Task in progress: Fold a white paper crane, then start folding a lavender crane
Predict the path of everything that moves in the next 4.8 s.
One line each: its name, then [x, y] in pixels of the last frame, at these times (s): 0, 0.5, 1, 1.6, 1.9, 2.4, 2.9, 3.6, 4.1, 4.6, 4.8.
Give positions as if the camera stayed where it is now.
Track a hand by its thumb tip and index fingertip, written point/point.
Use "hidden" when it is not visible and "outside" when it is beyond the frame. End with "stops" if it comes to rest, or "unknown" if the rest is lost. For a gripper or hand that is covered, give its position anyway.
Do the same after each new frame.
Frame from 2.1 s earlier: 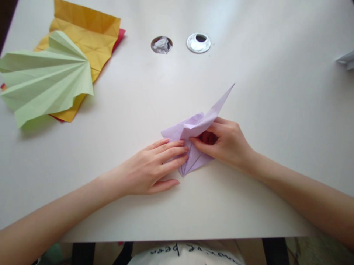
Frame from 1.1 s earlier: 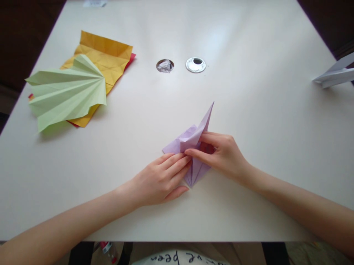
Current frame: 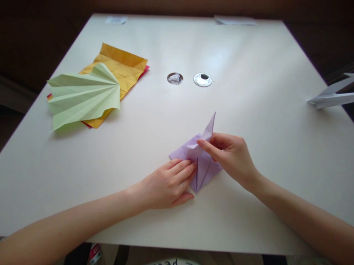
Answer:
left hand: [195, 196]/[196, 172] [194, 196]/[196, 171] [193, 196]/[195, 172] [194, 195]/[197, 171] [194, 193]/[198, 170] [193, 190]/[197, 169] [193, 190]/[196, 169] [191, 189]/[197, 170] [190, 186]/[197, 175] [186, 178]/[193, 169] [186, 179]/[194, 159]
right hand: [197, 142]/[212, 156] [200, 141]/[203, 147] [195, 136]/[207, 145] [199, 147]/[202, 145] [197, 145]/[202, 147] stops

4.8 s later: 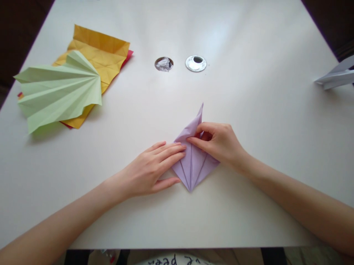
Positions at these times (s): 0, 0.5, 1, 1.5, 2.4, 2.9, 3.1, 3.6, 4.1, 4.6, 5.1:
lavender origami paper: [191, 151] [192, 151] [194, 168] [193, 167] [194, 167] [194, 168] stops
left hand: [178, 179]/[187, 156] [177, 175]/[186, 157] [186, 187]/[189, 160] [185, 181]/[190, 159] [186, 184]/[191, 157] [184, 184]/[191, 158] [183, 183]/[190, 160] [183, 183]/[190, 161] [183, 184]/[190, 160] [183, 184]/[190, 160] [182, 180]/[189, 162]
right hand: [190, 138]/[197, 141] [193, 136]/[196, 139] [191, 147]/[202, 152] [190, 138]/[196, 146] [191, 137]/[198, 144] [197, 132]/[202, 136] [207, 123]/[212, 119] [200, 132]/[198, 114] [203, 120]/[202, 116] [202, 155]/[200, 158] [207, 172]/[194, 166]

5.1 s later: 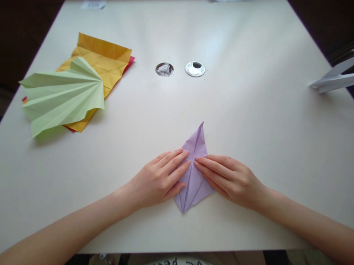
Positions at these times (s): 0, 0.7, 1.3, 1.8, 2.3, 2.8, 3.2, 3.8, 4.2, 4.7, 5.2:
lavender origami paper: [192, 171] [194, 171] [194, 171] [194, 172] [194, 171] [194, 171] [195, 171] [197, 181] [196, 190] [195, 187] [194, 187]
left hand: [183, 182]/[190, 164] [184, 184]/[189, 163] [183, 184]/[195, 167] [183, 184]/[193, 168] [183, 184]/[195, 168] [184, 184]/[196, 167] [184, 184]/[195, 164] [187, 195]/[194, 172] [183, 185]/[192, 175] [182, 181]/[191, 165] [174, 175]/[189, 156]
right hand: [207, 174]/[195, 168] [205, 157]/[200, 158] [191, 145]/[199, 149] [193, 147]/[198, 150] [195, 146]/[200, 152] [195, 146]/[202, 152] [195, 146]/[201, 151] [205, 163]/[200, 164] [210, 185]/[198, 176] [208, 182]/[195, 177] [208, 182]/[196, 178]

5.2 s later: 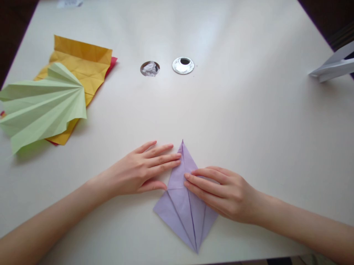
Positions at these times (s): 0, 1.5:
left hand: [166, 186]/[181, 163] [168, 154]/[177, 145]

